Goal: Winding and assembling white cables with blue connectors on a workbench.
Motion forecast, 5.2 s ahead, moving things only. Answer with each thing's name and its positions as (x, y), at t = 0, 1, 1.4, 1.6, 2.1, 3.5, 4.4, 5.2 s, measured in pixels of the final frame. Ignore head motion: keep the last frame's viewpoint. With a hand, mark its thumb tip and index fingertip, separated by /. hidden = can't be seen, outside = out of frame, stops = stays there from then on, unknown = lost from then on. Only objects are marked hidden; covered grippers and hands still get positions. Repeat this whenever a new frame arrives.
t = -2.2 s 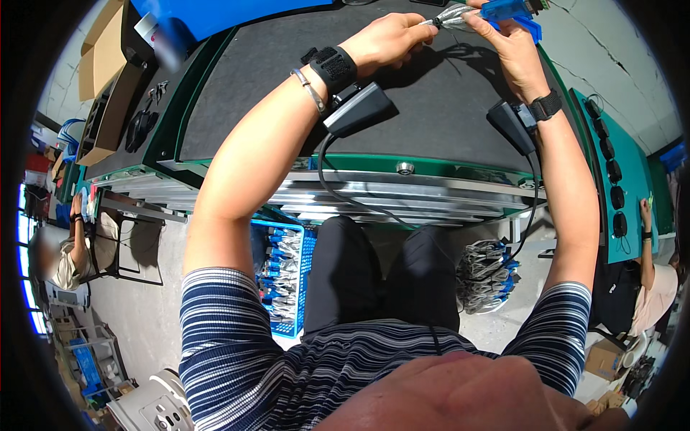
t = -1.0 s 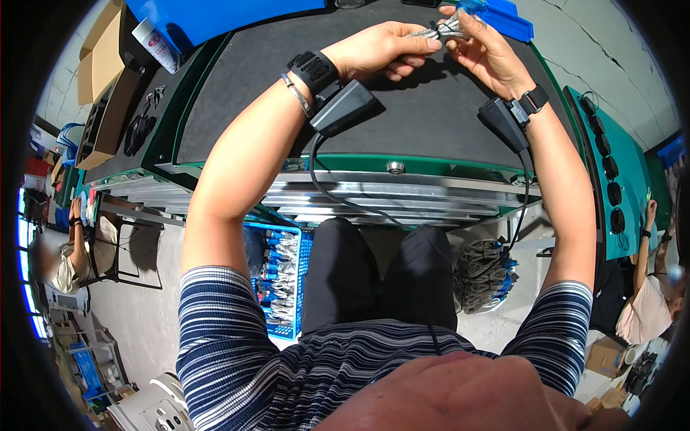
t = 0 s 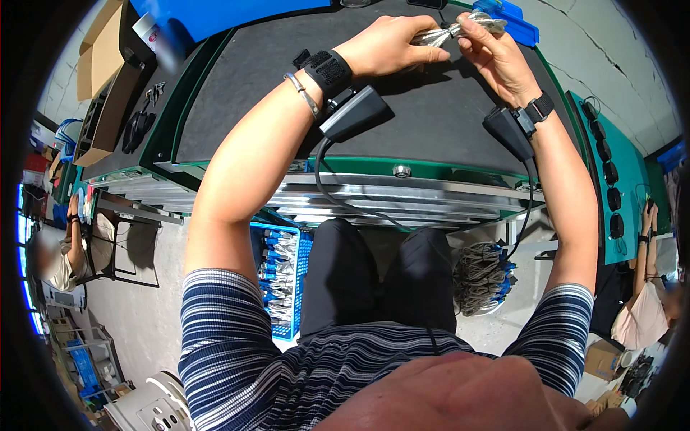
coiled white cable with blue connector and black tie: (448, 32) (448, 53) (449, 60) (452, 64) (455, 65) (452, 68) (442, 42) (438, 46)
left hand: (448, 54)/(432, 46) (444, 66)/(447, 78) (442, 72)/(452, 87) (442, 80)/(452, 93) (426, 90)/(436, 95) (430, 106)/(443, 87) (424, 66)/(427, 45) (425, 81)/(426, 80)
right hand: (470, 24)/(459, 21) (461, 25)/(459, 32) (461, 31)/(455, 39) (464, 33)/(453, 43) (468, 36)/(456, 44) (469, 38)/(456, 46) (445, 47)/(429, 37) (443, 58)/(424, 36)

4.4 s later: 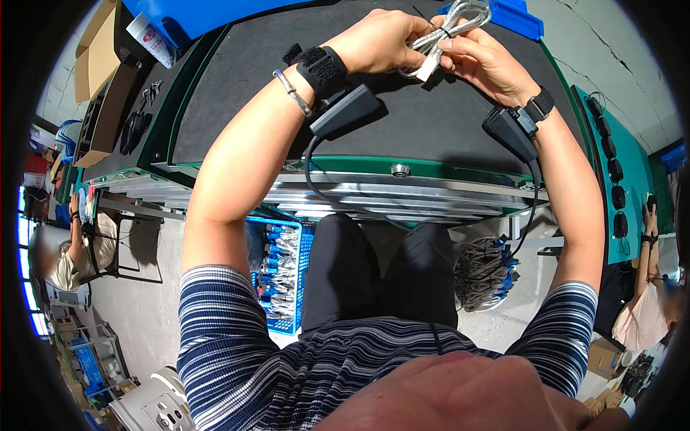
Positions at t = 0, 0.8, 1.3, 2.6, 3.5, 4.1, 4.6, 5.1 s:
left hand: (424, 59)/(427, 38) (425, 75)/(426, 74) (430, 83)/(436, 79) (442, 58)/(435, 46) (441, 47)/(427, 26) (446, 39)/(427, 38) (445, 46)/(430, 53) (450, 42)/(435, 53)
right hand: (445, 39)/(429, 29) (443, 51)/(423, 28) (434, 53)/(418, 32) (465, 11)/(439, 22) (466, 15)/(443, 20) (465, 16)/(451, 17) (462, 25)/(462, 7) (465, 22)/(458, 9)

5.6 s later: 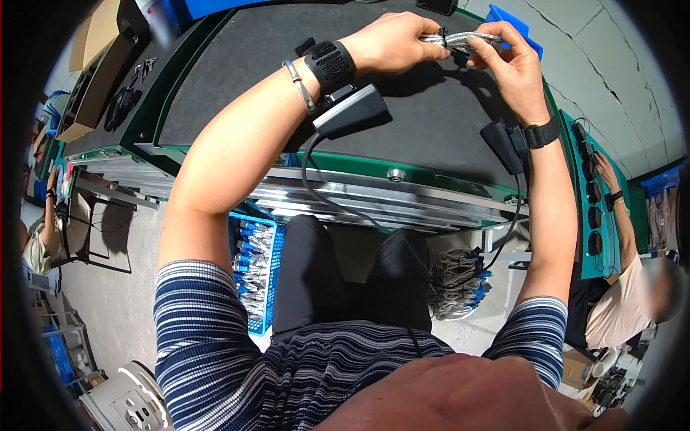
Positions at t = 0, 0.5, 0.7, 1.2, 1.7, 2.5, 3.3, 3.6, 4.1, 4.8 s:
left hand: (451, 55)/(431, 50) (443, 41)/(427, 49) (448, 43)/(433, 55) (446, 52)/(427, 64) (446, 58)/(425, 66) (452, 56)/(439, 60) (450, 69)/(432, 69) (457, 62)/(446, 63) (445, 74)/(446, 71) (448, 59)/(446, 72)
right hand: (473, 41)/(474, 36) (488, 29)/(476, 21) (492, 29)/(478, 21) (480, 39)/(472, 33) (481, 37)/(462, 38) (475, 37)/(484, 16) (473, 31)/(461, 50) (498, 24)/(496, 26) (493, 44)/(495, 34) (485, 47)/(484, 37)

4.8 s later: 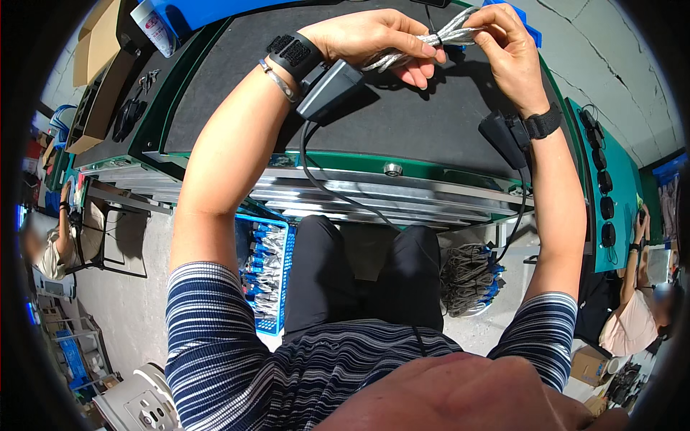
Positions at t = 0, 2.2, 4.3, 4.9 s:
coiled white cable with blue connector and black tie: (439, 39) (445, 44) (210, 288) (240, 305)
left hand: (439, 49)/(440, 63) (434, 52)/(422, 67) (201, 283)/(209, 281) (250, 303)/(253, 307)
right hand: (477, 34)/(475, 24) (457, 54)/(452, 30) unknown

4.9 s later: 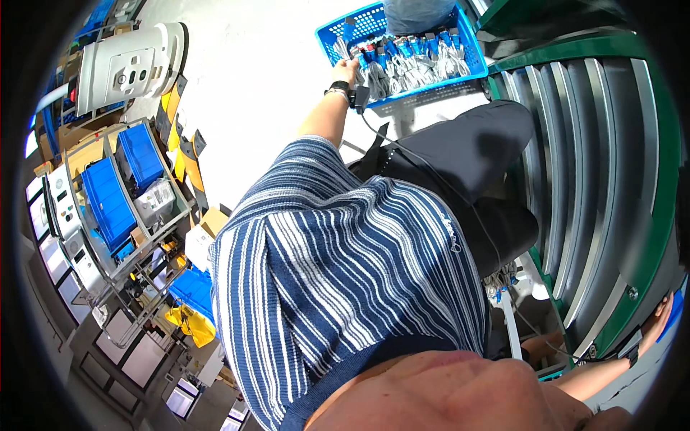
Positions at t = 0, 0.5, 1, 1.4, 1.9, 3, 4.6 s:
coiled white cable with blue connector and black tie: (344, 50) (358, 68) hidden hidden hidden hidden hidden
left hand: (358, 60)/(353, 64) (379, 88)/(376, 88) (434, 54)/(438, 53) (533, 121)/(541, 119) (525, 202)/(542, 204) unknown

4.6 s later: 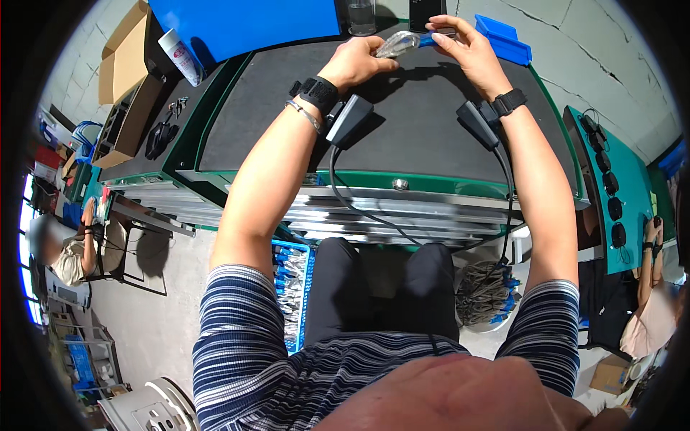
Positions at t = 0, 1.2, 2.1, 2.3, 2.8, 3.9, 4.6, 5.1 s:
coiled white cable with blue connector: (401, 43) (336, 27) (382, 32) (381, 33) (377, 35) (401, 43) (411, 55) (416, 51)
left hand: (396, 66)/(386, 56) (364, 10)/(362, 13) (395, 47)/(385, 26) (397, 50)/(389, 27) (395, 49)/(382, 38) (404, 45)/(403, 47) (411, 79)/(404, 64) (412, 52)/(423, 59)
right hand: (436, 35)/(432, 21) (447, 33)/(448, 24) (426, 53)/(425, 31) (423, 54)/(425, 30) (423, 54)/(420, 33) (440, 40)/(427, 28) (438, 37)/(435, 33) (452, 27)/(445, 32)

